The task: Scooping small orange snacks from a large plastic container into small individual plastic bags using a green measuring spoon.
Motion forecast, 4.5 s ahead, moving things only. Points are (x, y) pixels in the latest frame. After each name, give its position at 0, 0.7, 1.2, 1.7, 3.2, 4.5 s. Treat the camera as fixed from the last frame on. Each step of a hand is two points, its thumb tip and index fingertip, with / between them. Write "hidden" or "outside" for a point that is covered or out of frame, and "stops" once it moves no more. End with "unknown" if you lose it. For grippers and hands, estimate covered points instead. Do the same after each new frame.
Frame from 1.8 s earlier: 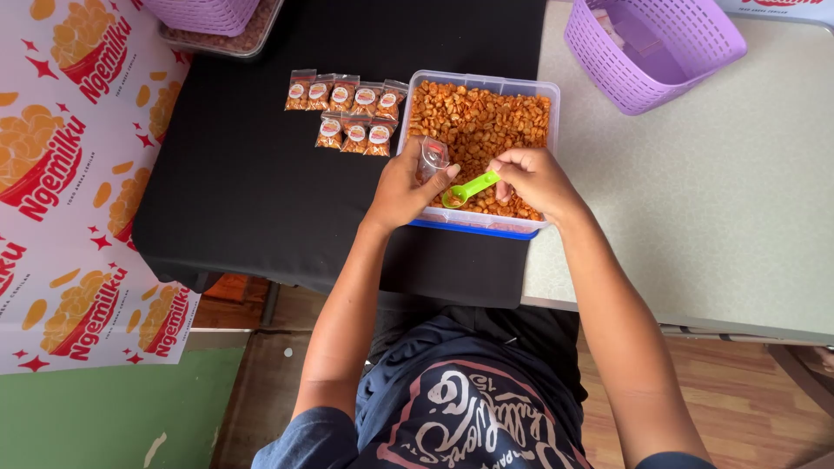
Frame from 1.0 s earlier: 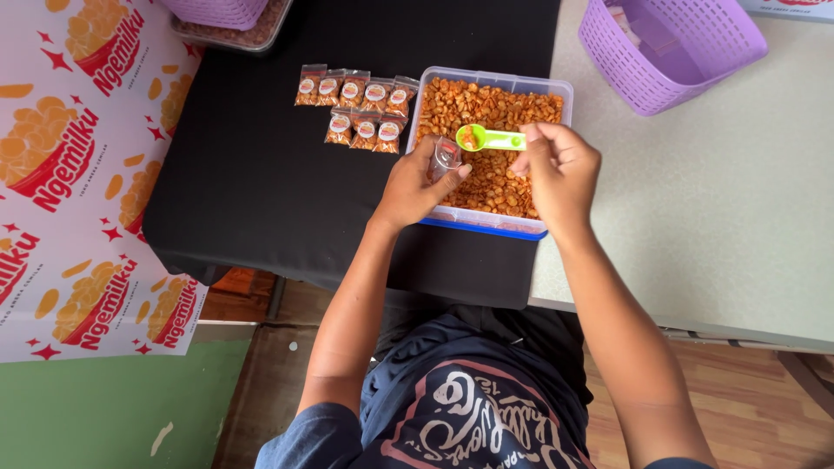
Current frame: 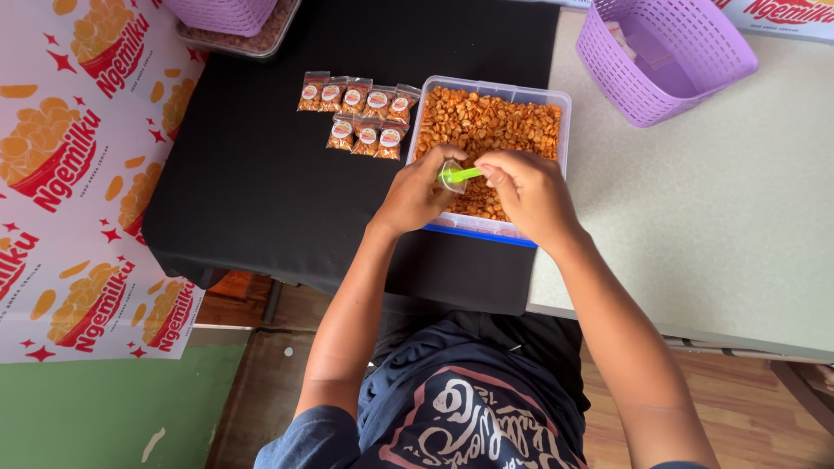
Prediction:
green measuring spoon: (467, 173) (463, 176) (457, 181) (505, 154) (481, 182) (487, 173)
small clear plastic bag: (451, 179) (450, 185) (449, 193) (443, 171) (444, 161) (445, 157)
left hand: (454, 194)/(465, 157) (456, 205)/(464, 165) (456, 204)/(456, 187) (468, 183)/(452, 172) (464, 173)/(453, 164) (465, 170)/(452, 151)
right hand: (487, 160)/(476, 162) (483, 159)/(472, 159) (464, 164)/(456, 163) (538, 141)/(527, 143) (496, 165)/(490, 170) (504, 157)/(498, 162)

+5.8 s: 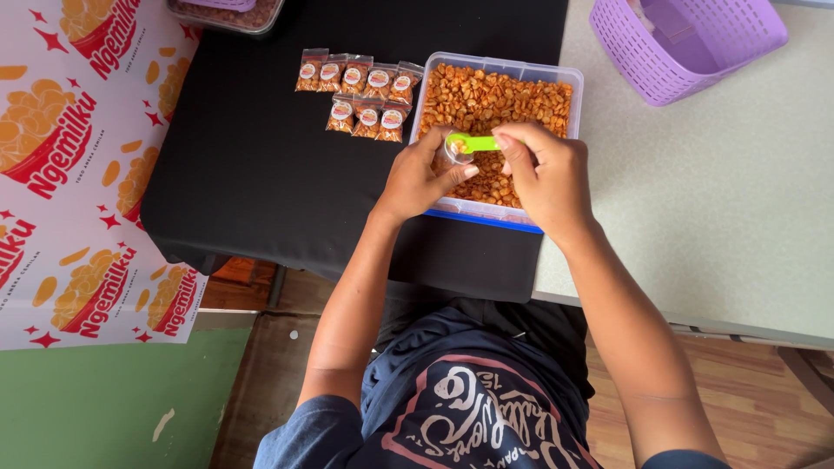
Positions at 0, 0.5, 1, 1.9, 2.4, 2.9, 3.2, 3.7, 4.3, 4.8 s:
green measuring spoon: (481, 143) (469, 164) (463, 162) (466, 160) (465, 165) (496, 141) (511, 144) (515, 132) (519, 123) (514, 130)
small clear plastic bag: (455, 151) (453, 173) (453, 167) (452, 162) (454, 167) (453, 153) (445, 144) (444, 141) (434, 138) (439, 136)
left hand: (476, 174)/(461, 144) (478, 191)/(465, 158) (473, 195)/(466, 156) (471, 191)/(472, 146) (469, 192)/(471, 151) (473, 180)/(458, 138) (471, 161)/(445, 127) (467, 157)/(454, 133) (443, 143)/(448, 122) (459, 149)/(445, 121)
right hand: (505, 128)/(491, 135) (486, 144)/(473, 152) (476, 150)/(468, 151) (484, 148)/(481, 151) (482, 147)/(477, 154) (525, 132)/(516, 132) (535, 132)/(526, 133) (529, 126)/(521, 123) (533, 124)/(530, 121) (526, 128)/(522, 127)

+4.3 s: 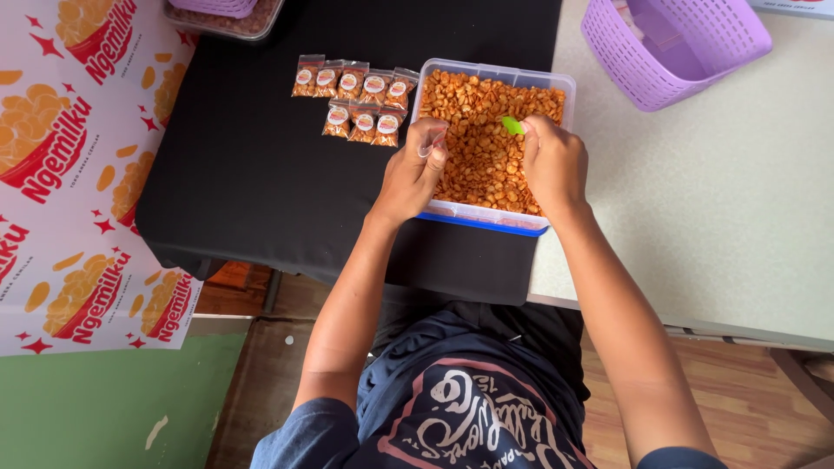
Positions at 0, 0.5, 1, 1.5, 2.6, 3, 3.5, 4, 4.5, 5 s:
green measuring spoon: (515, 126) (510, 133) (499, 143) (502, 141) (486, 151) (482, 159) (488, 156) (511, 123) (481, 136) (473, 143)
left hand: (440, 145)/(445, 125) (456, 152)/(442, 124) (456, 151)/(439, 125) (458, 151)/(445, 130) (458, 148)/(444, 129) (450, 146)/(441, 131) (456, 146)/(444, 127) (465, 160)/(451, 136) (465, 166)/(448, 133) (471, 175)/(448, 133)
right hand: (528, 128)/(525, 125) (521, 131)/(518, 130) (510, 140)/(505, 138) (515, 130)/(508, 133) (505, 133)/(499, 135) (498, 143)/(492, 145) (503, 138)/(498, 143) (548, 113)/(535, 113) (506, 127)/(496, 125) (500, 132)/(486, 135)

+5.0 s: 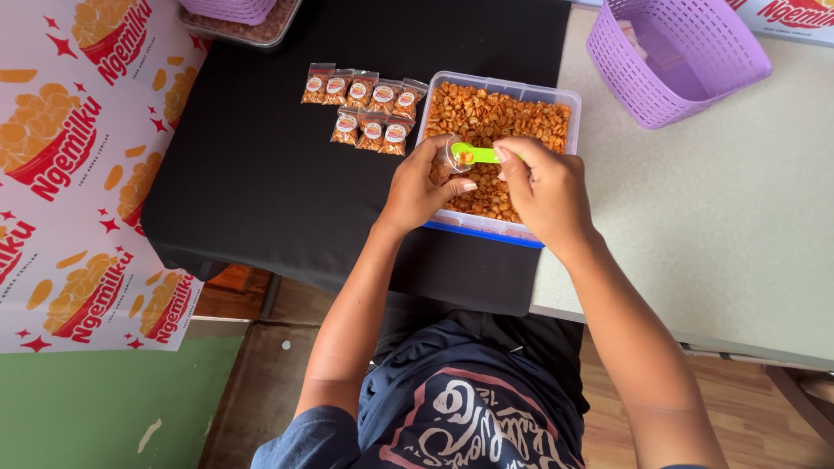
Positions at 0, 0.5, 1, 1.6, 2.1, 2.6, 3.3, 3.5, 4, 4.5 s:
green measuring spoon: (481, 155) (476, 161) (460, 166) (459, 173) (463, 172) (474, 169) (525, 147) (511, 163) (496, 167) (491, 174)
left hand: (477, 187)/(456, 145) (476, 187)/(455, 159) (476, 192)/(458, 159) (472, 192)/(461, 159) (472, 190)/(462, 159) (473, 191)/(460, 160) (472, 177)/(461, 160) (464, 170)/(450, 157) (468, 178)/(452, 151) (465, 176)/(448, 153)
right hand: (508, 146)/(494, 148) (504, 145)/(494, 151) (480, 161)/(471, 155) (478, 165)/(467, 164) (481, 166)/(471, 163) (495, 158)/(486, 157) (541, 141)/(534, 141) (524, 152)/(517, 155) (518, 154)/(508, 156) (510, 158)/(502, 162)

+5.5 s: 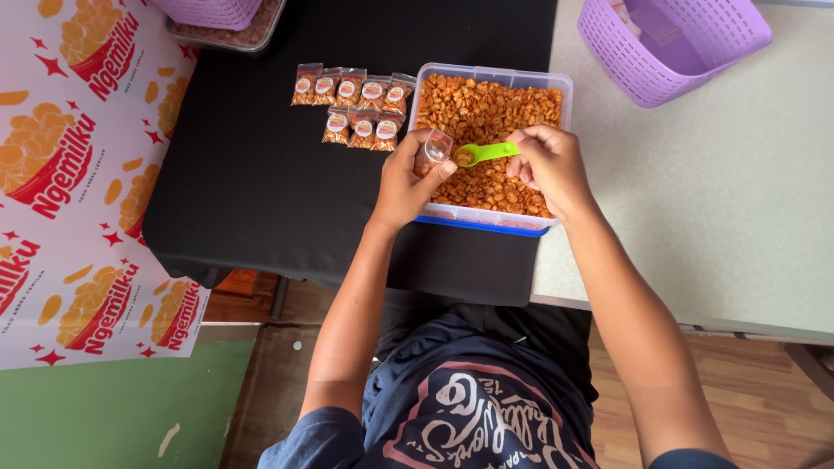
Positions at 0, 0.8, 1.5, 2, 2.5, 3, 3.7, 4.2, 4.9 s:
green measuring spoon: (490, 151) (455, 144) (447, 162) (444, 174) (488, 135) (502, 146) (497, 143) (484, 156) (481, 161)
small clear plastic bag: (434, 151) (432, 154) (435, 167) (435, 178) (431, 164) (425, 157) stops
left hand: (457, 164)/(441, 138) (455, 165)/(442, 140) (466, 182)/(447, 155) (466, 186)/(448, 167) (468, 176)/(438, 162) (452, 163)/(433, 153) (447, 167)/(429, 148) (453, 170)/(434, 146) (456, 175)/(434, 149)
right hand: (517, 133)/(508, 136) (477, 142)/(467, 141) (465, 152)/(461, 155) (461, 157)/(453, 161) (519, 121)/(507, 124) (522, 133)/(510, 137) (511, 130)/(505, 133) (496, 145)/(491, 147) (498, 147)/(491, 147)

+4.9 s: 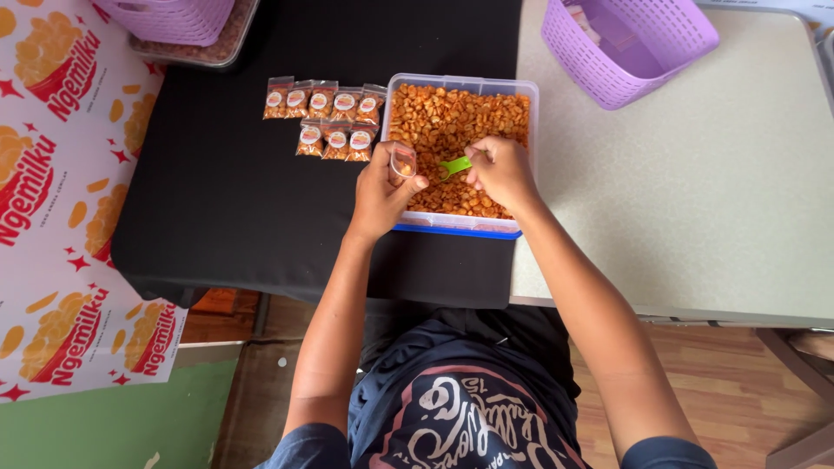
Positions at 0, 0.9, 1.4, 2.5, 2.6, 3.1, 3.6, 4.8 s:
green measuring spoon: (456, 165) (454, 169) (466, 148) (441, 149) (441, 148) (448, 147) (443, 148) (485, 172)
left hand: (431, 180)/(409, 156) (425, 170)/(405, 151) (418, 167)/(406, 149) (433, 173)/(413, 147) (432, 174)/(412, 145) (429, 172)/(411, 147) (432, 175)/(413, 146) (436, 182)/(418, 157)
right hand: (472, 151)/(466, 152) (470, 153)/(465, 156) (494, 134)/(486, 135) (461, 139)/(453, 138) (462, 139)/(454, 138) (476, 133)/(465, 135) (473, 141)/(461, 138) (503, 185)/(498, 178)

